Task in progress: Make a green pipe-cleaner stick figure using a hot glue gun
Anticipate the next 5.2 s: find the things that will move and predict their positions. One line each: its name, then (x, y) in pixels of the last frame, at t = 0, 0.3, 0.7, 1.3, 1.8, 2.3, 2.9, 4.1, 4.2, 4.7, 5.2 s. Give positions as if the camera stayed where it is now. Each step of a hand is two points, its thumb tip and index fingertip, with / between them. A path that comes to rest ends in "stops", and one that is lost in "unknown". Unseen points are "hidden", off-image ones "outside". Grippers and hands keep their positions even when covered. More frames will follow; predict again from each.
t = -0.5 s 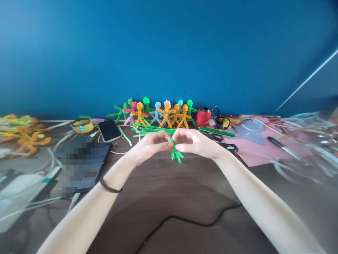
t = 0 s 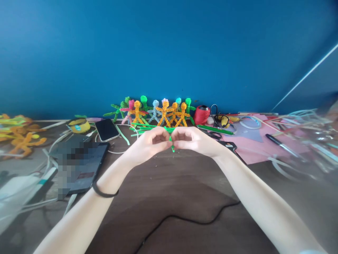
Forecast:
left hand: (173, 143)/(168, 145) (172, 148)/(167, 148) (171, 142)/(167, 144) (173, 141)/(170, 148) (171, 144)/(172, 143) (173, 142)/(167, 144) (172, 137)/(165, 144) (166, 133)/(163, 137) (166, 134)/(164, 138) (163, 130)/(165, 135) (175, 142)/(170, 136)
right hand: (171, 146)/(174, 145) (172, 154)/(176, 147) (169, 148)/(173, 145) (171, 153)/(174, 147) (173, 149)/(174, 143) (172, 140)/(171, 134) (170, 142)/(170, 139) (169, 142)/(169, 142) (169, 144)/(169, 144) (167, 143)/(170, 143) (169, 134)/(173, 133)

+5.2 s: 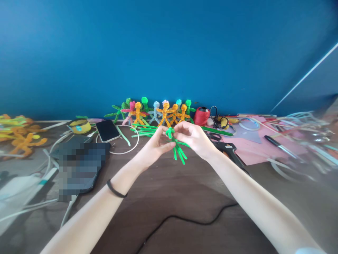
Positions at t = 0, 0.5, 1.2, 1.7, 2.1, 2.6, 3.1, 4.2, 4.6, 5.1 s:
green pipe-cleaner figure with looped head and long strands: (173, 140) (167, 140) (170, 141) (170, 145) (169, 146) (167, 143) stops
left hand: (177, 143)/(171, 136) (177, 141)/(169, 138) (178, 146)/(172, 142) (173, 141)/(171, 139) (172, 141)/(170, 139) (171, 142)/(173, 141) (171, 142)/(171, 141) (167, 134)/(165, 134) (170, 136)/(168, 137) (170, 137)/(166, 139)
right hand: (171, 135)/(174, 134) (169, 137)/(171, 138) (175, 130)/(176, 136) (174, 135)/(177, 138) (173, 136)/(176, 139) stops

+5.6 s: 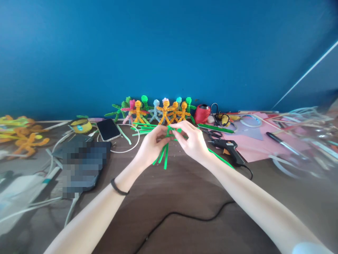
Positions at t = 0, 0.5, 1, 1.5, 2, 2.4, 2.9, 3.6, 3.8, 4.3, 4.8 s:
left hand: (171, 139)/(171, 134) (167, 140)/(168, 135) (168, 139)/(169, 138) (169, 139)/(169, 138) (168, 140)/(170, 144) (166, 134)/(161, 129) (168, 134)/(167, 132) (173, 138)/(170, 131) (174, 141)/(170, 134) (173, 138)/(170, 136) (174, 141)/(169, 135)
right hand: (174, 132)/(169, 130) (174, 135)/(167, 130) (176, 135)/(169, 135) (175, 137)/(172, 137) (176, 138)/(172, 139) (171, 135)/(171, 131) (172, 134)/(173, 132) (176, 135)/(172, 140) (177, 135)/(173, 139) (176, 134)/(173, 139) (174, 135)/(176, 139)

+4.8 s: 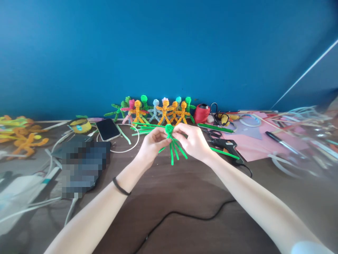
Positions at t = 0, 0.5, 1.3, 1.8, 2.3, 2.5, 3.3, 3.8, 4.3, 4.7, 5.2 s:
green pipe-cleaner figure with looped head and long strands: (171, 137) (170, 138) (172, 143) (174, 134) (171, 132) (165, 130) (167, 132) stops
left hand: (174, 140)/(169, 134) (167, 140)/(169, 135) (165, 140)/(172, 144) (173, 136)/(171, 136) (173, 134)/(173, 136) (168, 131)/(167, 133) (166, 139)/(167, 142) (161, 138)/(163, 142) (165, 139)/(166, 143) (166, 140)/(167, 144) (167, 140)/(170, 141)
right hand: (173, 134)/(175, 138) (172, 136)/(177, 139) (174, 144)/(175, 142) (173, 139)/(176, 147) (168, 136)/(171, 148) (168, 136)/(171, 143) (172, 127)/(175, 133) (170, 129)/(172, 134) (170, 129)/(174, 135) (170, 129)/(176, 136) (170, 128)/(171, 137)

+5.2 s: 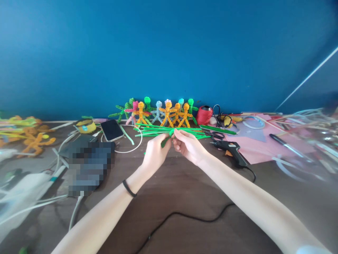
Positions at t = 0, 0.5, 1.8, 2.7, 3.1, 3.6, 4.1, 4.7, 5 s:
green pipe-cleaner figure with looped head and long strands: (170, 134) (169, 135) (167, 134) (166, 134) (168, 137) (168, 140) (168, 140) (164, 139) (165, 140)
left hand: (170, 141)/(173, 142) (169, 142)/(173, 146) (169, 139)/(168, 135) (168, 135)/(165, 138) (172, 138)/(168, 137) (171, 139)/(168, 140) (169, 140)/(168, 140) (165, 143)/(161, 138) (166, 143)/(163, 141)
right hand: (173, 130)/(175, 138) (172, 131)/(174, 139) (169, 136)/(172, 133) (168, 138)/(168, 133) (174, 136)/(170, 133) (174, 136)/(173, 141) (172, 138)/(169, 138) (169, 138)/(168, 134) (168, 142)/(170, 138)

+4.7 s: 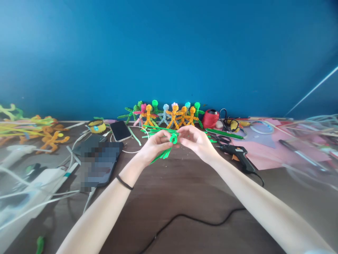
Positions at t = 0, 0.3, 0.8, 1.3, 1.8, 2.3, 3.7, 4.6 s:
left hand: (175, 144)/(170, 140) (175, 145)/(172, 142) (175, 145)/(171, 141) (176, 146)/(171, 143) (182, 149)/(176, 142) (178, 148)/(173, 146) (175, 144)/(175, 139) (177, 144)/(176, 141)
right hand: (178, 140)/(176, 136) (176, 144)/(178, 140) (178, 143)/(180, 142) (181, 144)/(178, 144) (181, 144)/(180, 143) (180, 144)/(178, 143) (180, 140)/(182, 141) (179, 142)/(180, 141)

